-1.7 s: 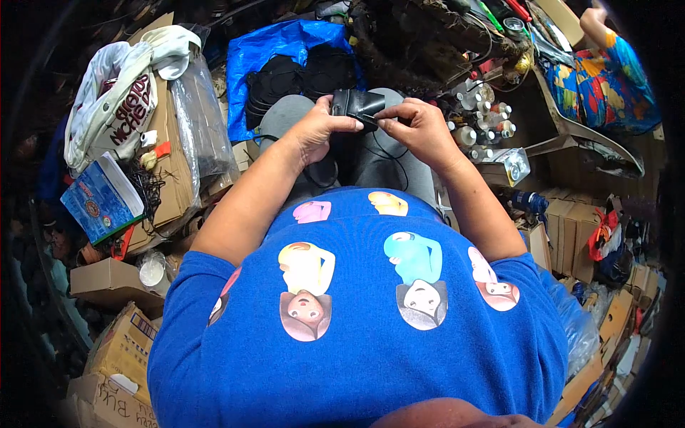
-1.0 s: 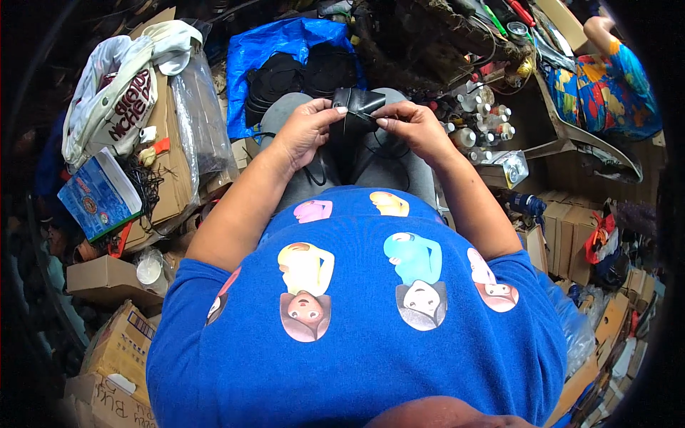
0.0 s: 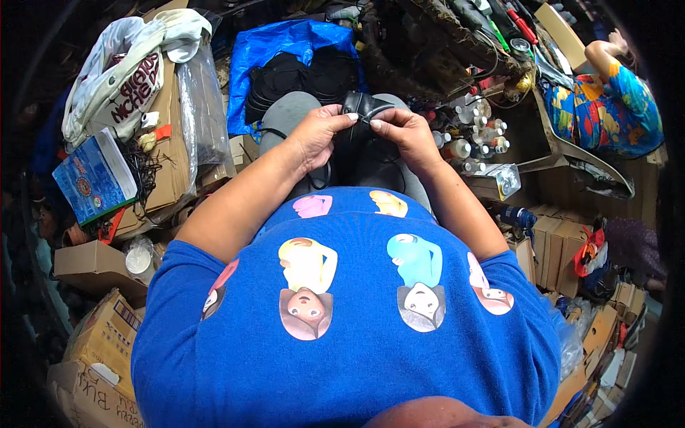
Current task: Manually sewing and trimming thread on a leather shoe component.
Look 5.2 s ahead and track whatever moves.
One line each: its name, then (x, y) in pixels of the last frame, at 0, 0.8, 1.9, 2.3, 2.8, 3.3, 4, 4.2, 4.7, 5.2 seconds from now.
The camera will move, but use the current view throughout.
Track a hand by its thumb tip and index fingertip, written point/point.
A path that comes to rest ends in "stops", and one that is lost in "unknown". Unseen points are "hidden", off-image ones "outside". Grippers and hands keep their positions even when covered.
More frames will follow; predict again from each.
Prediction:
black leather shoe: (364, 111) (364, 113) (359, 112) (361, 112) (363, 118) (374, 129) (351, 126) (352, 126) (355, 123) (363, 122)
sewing needle with black thread: (362, 119) (349, 99) (250, 64) hidden hidden hidden hidden hidden hidden hidden
sewing needle with black thread: hidden hidden hidden hidden (449, 145) (480, 126) (381, 124) hidden hidden hidden
left hand: (355, 116)/(362, 114) (340, 96)/(344, 86) (205, 32)/(211, 44) (296, 75)/(296, 78) (356, 112)/(365, 115) (359, 114)/(374, 119) (338, 111)/(348, 111) (338, 111)/(348, 110) (347, 110)/(354, 109) (353, 105)/(361, 108)
right hand: (375, 126)/(371, 121) (386, 100)/(392, 109) (373, 107)/(377, 122) (379, 153)/(396, 143) (448, 157)/(453, 153) (491, 126)/(485, 120) (374, 132)/(367, 128) (375, 139)/(368, 135) (369, 136)/(359, 128) (386, 131)/(386, 120)

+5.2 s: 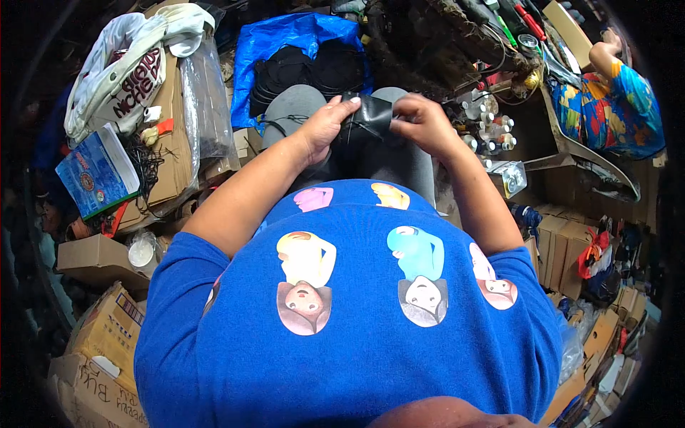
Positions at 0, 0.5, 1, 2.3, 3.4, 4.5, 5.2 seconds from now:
black leather shoe: (366, 116) (367, 114) (369, 119) (369, 119) (372, 137) stops
sewing needle with black thread: hidden (374, 99) (531, 116) (406, 120) (399, 161) (390, 143) (382, 147)
left hand: (356, 99)/(364, 101) (366, 91)/(371, 98) (334, 145)/(336, 135) (339, 100)/(350, 82) (364, 133)/(364, 111) (366, 135)/(365, 110) (361, 129)/(362, 102)
right hand: (390, 125)/(390, 114) (381, 107)/(383, 99) (552, 122)/(533, 109) (407, 121)/(405, 121) (413, 166)/(410, 158) (398, 149)/(396, 140) (389, 152)/(389, 143)

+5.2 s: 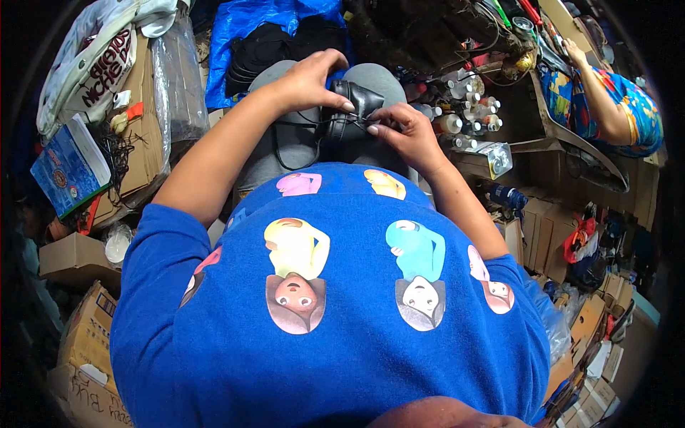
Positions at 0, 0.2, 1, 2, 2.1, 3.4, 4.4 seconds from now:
sewing needle with black thread: hidden (333, 72) (342, 119) (340, 126) (340, 128) (363, 119) (452, 84)
sewing needle with black thread: (365, 124) (368, 125) (360, 122) (353, 130) (354, 131) (337, 117) (212, 63)
left hand: (343, 104)/(344, 77) (306, 83)/(331, 66) (326, 116)/(337, 112) (328, 126)/(335, 117) (327, 129)/(333, 119) (306, 115)/(316, 113) (186, 56)/(198, 54)
right hand: (372, 129)/(373, 119) (378, 136)/(374, 123) (376, 132)/(365, 122) (366, 139)/(360, 122) (364, 140)/(359, 124) (375, 127)/(372, 126) (467, 84)/(457, 84)

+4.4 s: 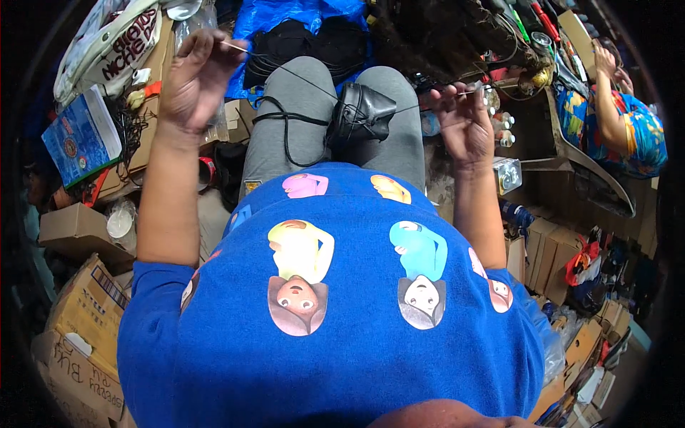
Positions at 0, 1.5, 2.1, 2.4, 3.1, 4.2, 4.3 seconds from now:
sewing needle with black thread: (468, 92) (379, 118) (375, 120) (378, 120) (372, 118) stops
sewing needle with black thread: (236, 47) hidden hidden (352, 88) (356, 113) (359, 121) (359, 119)
left hand: (211, 37)/(223, 37) (353, 108)/(363, 81) (361, 106)/(364, 79) (333, 94)/(349, 87) (337, 111)/(352, 108) (351, 116)/(353, 108) (349, 119)/(350, 111)
right hand: (482, 93)/(473, 92) (389, 128)/(384, 119) (382, 125)/(383, 116) (390, 132)/(383, 118) (387, 132)/(376, 119) (371, 129)/(375, 119) (374, 130)/(377, 122)

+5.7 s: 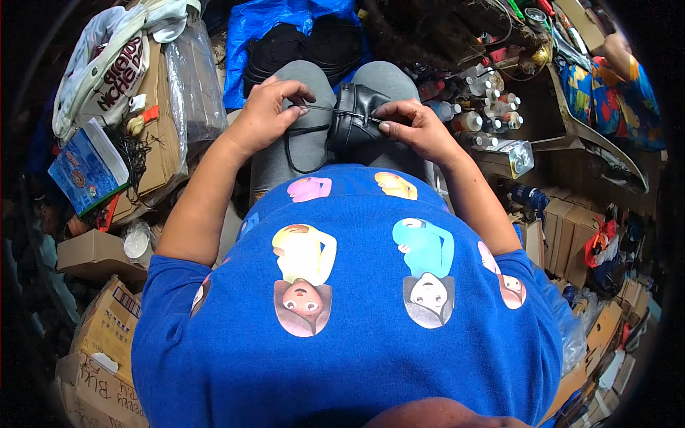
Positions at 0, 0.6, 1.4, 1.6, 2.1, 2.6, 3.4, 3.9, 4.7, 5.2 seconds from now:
sewing needle with black thread: (376, 120) (380, 123) (371, 127) (363, 133) (370, 132) (361, 137) (343, 118) (250, 97) hidden hidden
sewing needle with black thread: (312, 106) (298, 110) (345, 118) (347, 130) (346, 128) (345, 134) (381, 125) (445, 120) (442, 105) (382, 117)
left hand: (301, 111)/(307, 98) (287, 122)/(297, 104) (337, 122)/(342, 111) (338, 133)/(342, 122) (333, 130)/(336, 121) (333, 135)/(330, 130) (337, 121)/(340, 114) (240, 100)/(248, 96) (307, 72)/(313, 59) (351, 106)/(361, 83)
right hand: (383, 128)/(378, 118) (389, 133)/(376, 113) (377, 139)/(372, 127) (374, 140)/(372, 129) (382, 144)/(388, 139) (371, 146)/(380, 142) (392, 136)/(394, 132) (453, 130)/(447, 119) (448, 109)/(441, 96) (397, 126)/(394, 118)

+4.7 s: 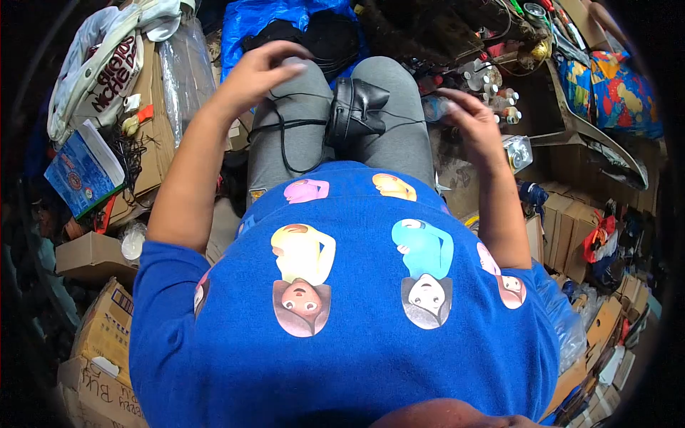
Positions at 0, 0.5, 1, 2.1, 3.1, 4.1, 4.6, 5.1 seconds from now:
sewing needle with black thread: hidden hidden hidden hidden (348, 101) (361, 110) (374, 109) (439, 74)
sewing needle with black thread: (441, 101) (380, 113) (382, 109) (376, 112) (372, 111) (368, 112) (349, 106) (243, 48)
left hand: (304, 68)/(309, 55) (348, 103)/(358, 79) (348, 103)/(357, 78) (355, 106)/(358, 84) (329, 100)/(342, 95) (355, 112)/(352, 102) (332, 107)/(336, 107) (224, 28)/(240, 30)
right hand: (447, 105)/(440, 91) (395, 122)/(392, 114) (398, 118)/(396, 112) (390, 120)/(385, 112) (391, 121)/(378, 107) (373, 118)/(377, 113) (385, 115)/(383, 109) (461, 62)/(443, 63)

